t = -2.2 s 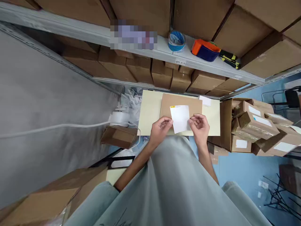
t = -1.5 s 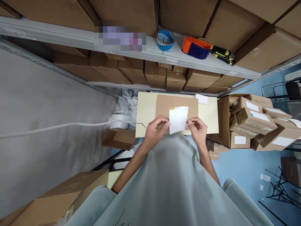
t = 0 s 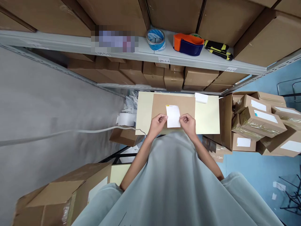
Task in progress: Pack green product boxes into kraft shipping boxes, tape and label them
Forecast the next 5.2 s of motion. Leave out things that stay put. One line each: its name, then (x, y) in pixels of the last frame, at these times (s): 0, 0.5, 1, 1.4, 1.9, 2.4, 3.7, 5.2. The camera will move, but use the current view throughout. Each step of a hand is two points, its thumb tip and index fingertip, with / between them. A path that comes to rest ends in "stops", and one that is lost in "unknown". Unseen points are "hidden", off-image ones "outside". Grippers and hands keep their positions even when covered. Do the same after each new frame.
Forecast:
white shipping label: (173, 116) (174, 114) (174, 113) (174, 113) (173, 113) (172, 113) (172, 113) (162, 105)
kraft shipping box: (173, 111) (173, 111) (173, 111) (173, 111) (173, 111) (173, 111) (173, 111) (163, 105)
left hand: (167, 116)/(167, 118) (167, 113)/(168, 115) (167, 113)/(168, 115) (167, 112)/(168, 114) (167, 112)/(167, 114) (171, 109)/(165, 115) (170, 113)/(166, 115) (149, 116)/(145, 112)
right hand: (181, 118)/(181, 119) (180, 116)/(178, 116) (179, 115)/(178, 115) (179, 115)/(178, 115) (178, 113)/(178, 116) (177, 108)/(179, 116) (174, 113)/(179, 116) (182, 115)/(184, 108)

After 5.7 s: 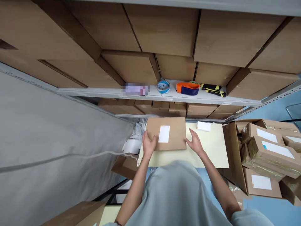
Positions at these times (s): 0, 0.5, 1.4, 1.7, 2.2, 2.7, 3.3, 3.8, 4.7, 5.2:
white shipping label: (164, 134) (166, 134) (166, 134) (166, 134) (166, 134) (166, 134) (166, 134) (166, 134) (166, 134) (166, 140)
orange and blue tape dispenser: (188, 89) (185, 89) (179, 144) (180, 153) (181, 166) (198, 161) (210, 156) (201, 143) (198, 143) (197, 156)
left hand: (155, 135)/(148, 128) (182, 93)/(181, 84) (167, 146)/(167, 138) (164, 154)/(165, 147) (166, 163)/(168, 160) (183, 162)/(182, 162) (181, 159)/(179, 160) (179, 151)/(178, 153) (187, 126)/(183, 121) (190, 137)/(188, 127)
right hand: (185, 137)/(188, 128) (182, 91)/(190, 87) (177, 151)/(183, 149) (179, 159)/(183, 157) (184, 169)/(184, 168) (199, 164)/(198, 165) (209, 162)/(213, 161) (201, 148)/(202, 143) (198, 148)/(200, 143) (198, 161)/(198, 156)

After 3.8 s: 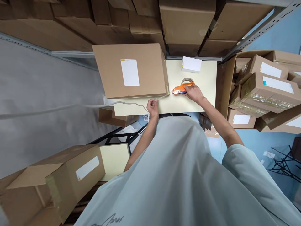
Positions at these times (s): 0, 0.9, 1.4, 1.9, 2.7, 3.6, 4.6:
white shipping label: (130, 72) (130, 72) (133, 82) (134, 93) (134, 96) (150, 96) (146, 94)
kraft shipping box: (132, 71) (132, 71) (137, 82) (138, 91) (141, 96) (147, 93) (147, 93)
orange and blue tape dispenser: (184, 88) (180, 89) (178, 104) (190, 102) (181, 84) (164, 118) (180, 77)
left hand: (156, 98)/(155, 100) (161, 60)/(154, 51) (168, 79)/(164, 64) (170, 91)/(168, 78) (153, 95)/(145, 85) (150, 76)/(137, 67) (148, 77)/(137, 67)
right hand: (183, 94)/(185, 89) (180, 94)/(183, 89) (180, 107)/(180, 103) (196, 103)/(193, 101) (183, 88)/(184, 82) (171, 117)/(167, 117) (184, 81)/(186, 78)

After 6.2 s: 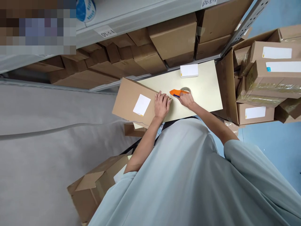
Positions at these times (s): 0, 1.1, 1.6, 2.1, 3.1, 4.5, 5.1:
kraft shipping box: (140, 104) (143, 105) (143, 105) (143, 105) (141, 104) (149, 89) (125, 97)
orange and blue tape dispenser: (180, 94) outside outside outside stops
left hand: (169, 100)/(170, 99) (123, 29)/outside (127, 81)/(119, 68) (148, 126)/(140, 124) (147, 122)/(147, 121) (124, 91)/(130, 94) (119, 99)/(111, 85)
right hand: (177, 97)/(181, 94) (111, 4)/outside outside (176, 96)/(177, 98) (165, 90)/(165, 94) (159, 76)/(166, 75) (137, 89)/(152, 80)

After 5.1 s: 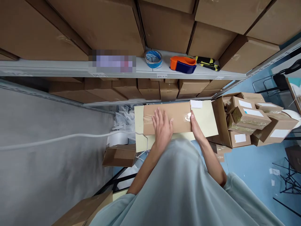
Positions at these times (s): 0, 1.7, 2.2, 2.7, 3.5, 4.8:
kraft shipping box: (168, 119) (177, 117) (193, 132) (228, 166) (212, 157) (212, 157)
right hand: (192, 114)/(189, 109) (198, 118)/(203, 117) (218, 141)/(219, 137) (254, 178)/(254, 175) (257, 173)/(256, 173) (209, 171)/(203, 163)

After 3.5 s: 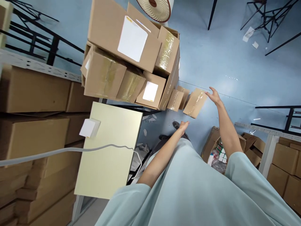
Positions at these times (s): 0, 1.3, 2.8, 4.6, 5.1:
left hand: (192, 120)/(189, 120) outside outside (226, 146)/(226, 144) (220, 140)/(220, 138)
right hand: (204, 91)/(208, 87) outside/(92, 220) outside (228, 150)/(225, 149) (219, 138)/(216, 139)

